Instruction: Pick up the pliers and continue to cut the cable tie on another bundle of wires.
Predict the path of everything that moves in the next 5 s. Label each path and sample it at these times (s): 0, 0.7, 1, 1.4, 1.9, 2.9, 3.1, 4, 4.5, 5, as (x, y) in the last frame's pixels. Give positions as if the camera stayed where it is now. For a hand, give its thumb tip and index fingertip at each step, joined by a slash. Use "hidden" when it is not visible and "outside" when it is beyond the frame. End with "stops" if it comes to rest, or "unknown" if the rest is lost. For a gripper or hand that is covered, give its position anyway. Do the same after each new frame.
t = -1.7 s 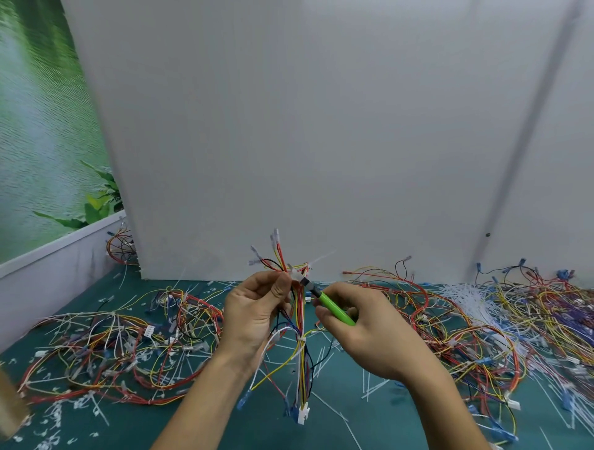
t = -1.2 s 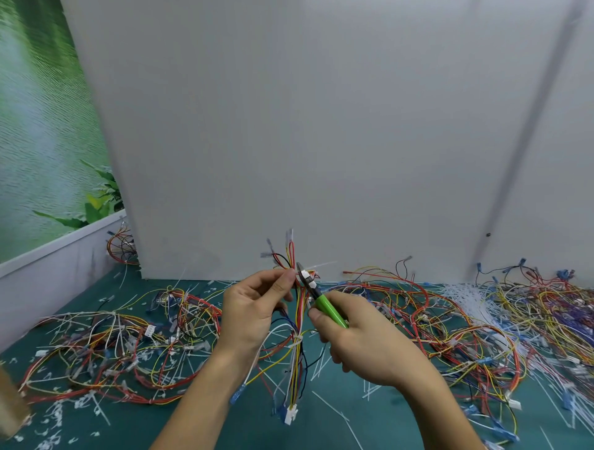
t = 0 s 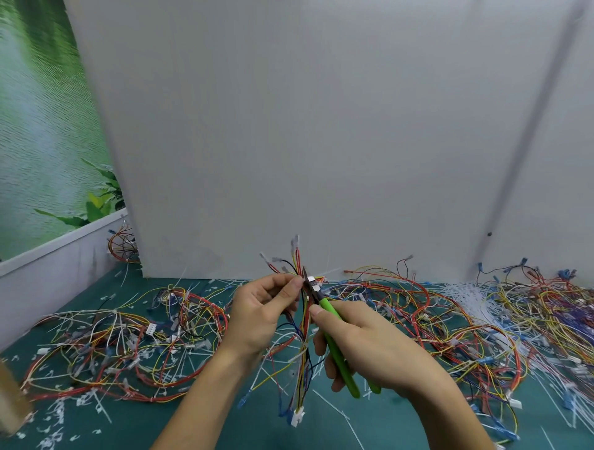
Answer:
left hand: (301, 280)/(304, 282) (294, 276)/(302, 284) (299, 277)/(304, 288) (294, 275)/(299, 283) (293, 274)/(302, 287) (302, 281)/(303, 289) (299, 282)/(302, 291) (298, 282)/(291, 307) (299, 279)/(300, 299) (299, 283)/(300, 290)
right hand: (310, 304)/(318, 336) (304, 304)/(316, 329) (303, 310)/(319, 332) (301, 299)/(320, 327) (301, 302)/(309, 328) (302, 306)/(316, 333) (301, 311)/(316, 335) (289, 311)/(307, 330) (297, 306)/(303, 330) (292, 312)/(306, 329)

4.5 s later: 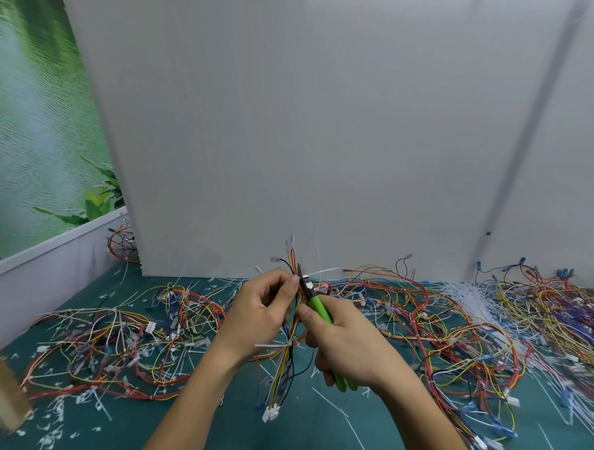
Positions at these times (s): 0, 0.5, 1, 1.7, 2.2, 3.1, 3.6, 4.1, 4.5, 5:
right hand: (297, 304)/(303, 328) (292, 310)/(305, 327) (303, 306)/(312, 325) (293, 314)/(303, 324) (302, 314)/(312, 329) (303, 307)/(316, 326) (301, 308)/(312, 326) (300, 315)/(310, 327) (303, 316)/(314, 325) (301, 311)/(313, 329)

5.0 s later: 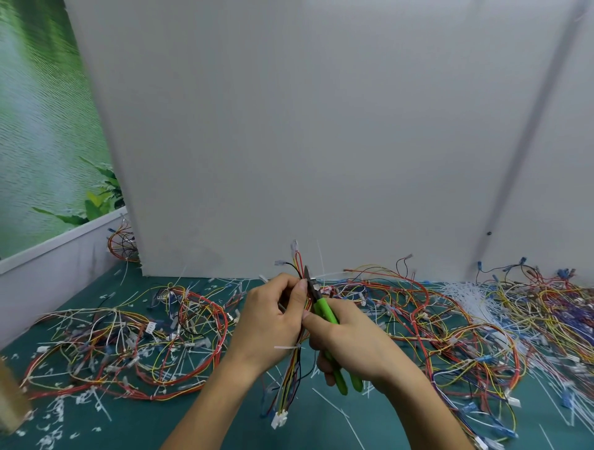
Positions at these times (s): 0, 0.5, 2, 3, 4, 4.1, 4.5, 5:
multicolored wire bundle with cable ties: (299, 336) (294, 336) (289, 335) (291, 337) (290, 327) stops
left hand: (305, 282)/(309, 299) (304, 285)/(302, 303) (299, 286)/(295, 305) (301, 288)/(295, 305) (298, 277)/(301, 291) stops
right hand: (301, 311)/(313, 329) (297, 315)/(309, 330) (295, 311)/(306, 330) (294, 321)/(309, 335) (293, 310)/(306, 323) (293, 311)/(305, 323) (288, 317)/(302, 324) (291, 312)/(303, 323)

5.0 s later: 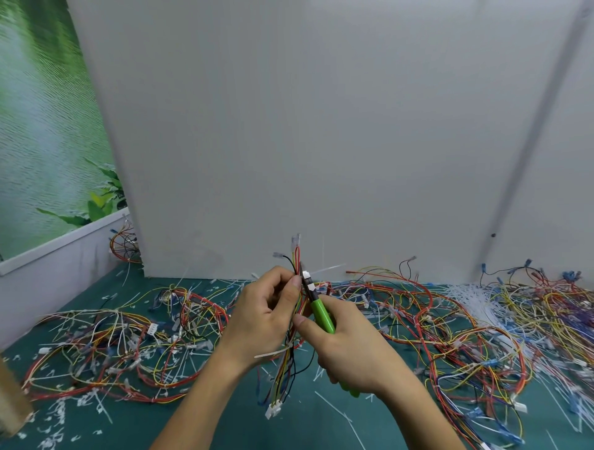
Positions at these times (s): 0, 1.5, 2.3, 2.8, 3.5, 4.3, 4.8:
green-handled cutting pliers: (321, 313) (322, 315) (325, 317) (324, 316) (339, 299) (348, 293) (352, 289)
multicolored wire bundle with cable ties: (291, 329) (291, 333) (292, 334) (294, 332) (296, 326) (291, 336) (320, 338)
left hand: (299, 279)/(302, 295) (300, 279)/(303, 297) (299, 279)/(303, 298) (297, 278)/(301, 298) (295, 276)/(305, 284) (295, 278)/(302, 301) (322, 299)/(327, 312)
right hand: (294, 315)/(306, 326) (292, 318)/(309, 331) (294, 319)/(317, 333) (303, 318)/(313, 332) (317, 292)/(315, 304) (323, 298)/(321, 288) (325, 291)/(330, 294)

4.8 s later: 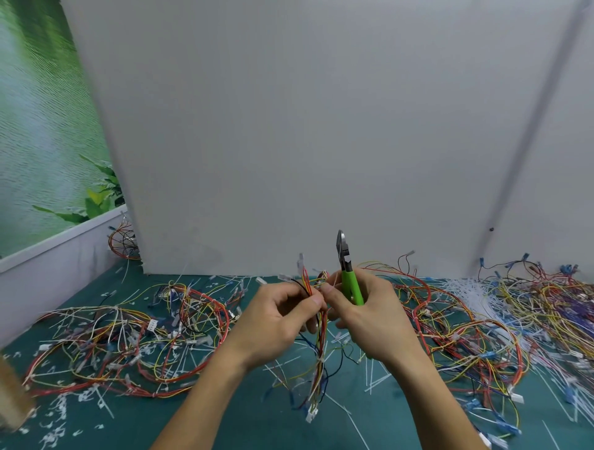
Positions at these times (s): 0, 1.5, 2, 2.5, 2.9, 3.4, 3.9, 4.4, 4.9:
green-handled cutting pliers: (351, 283) (362, 274) (360, 278) (364, 274) (363, 274) (383, 274) (348, 293) (341, 297) (338, 299)
multicolored wire bundle with cable ties: (319, 332) (311, 307) (314, 312) (321, 322) (319, 321) (307, 301) (290, 296) stops
left hand: (321, 293)/(326, 306) (320, 284)/(328, 279) (332, 296)/(336, 286) (336, 297)/(331, 288) (334, 296)/(322, 290) (318, 284)/(322, 277) (299, 267)/(298, 259) (297, 270)/(296, 266) (296, 264)/(292, 271)
right hand: (324, 285)/(328, 289) (329, 285)/(335, 272) (328, 290)/(332, 278) (330, 299)/(335, 275) (333, 301)/(332, 272) (355, 277)/(358, 268) (342, 306)/(336, 297) (335, 312)/(324, 298) (331, 314)/(321, 299)

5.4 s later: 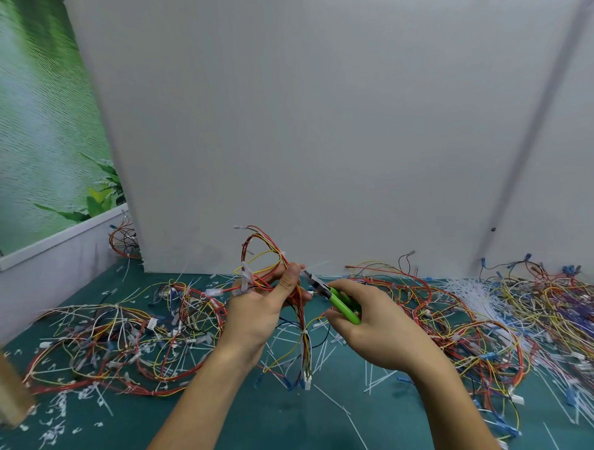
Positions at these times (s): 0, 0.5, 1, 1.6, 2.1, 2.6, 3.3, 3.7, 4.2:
left hand: (296, 269)/(300, 269) (297, 269)/(297, 265) (303, 266)/(298, 256) (299, 273)/(299, 265) (299, 274)/(300, 270) stops
right hand: (326, 311)/(323, 301) (324, 312)/(320, 300) (321, 306)/(323, 308) (317, 297)/(325, 314) (315, 301)/(318, 311) (315, 297)/(323, 312) (303, 307)/(308, 315) (311, 301)/(315, 319) (302, 306)/(309, 318)

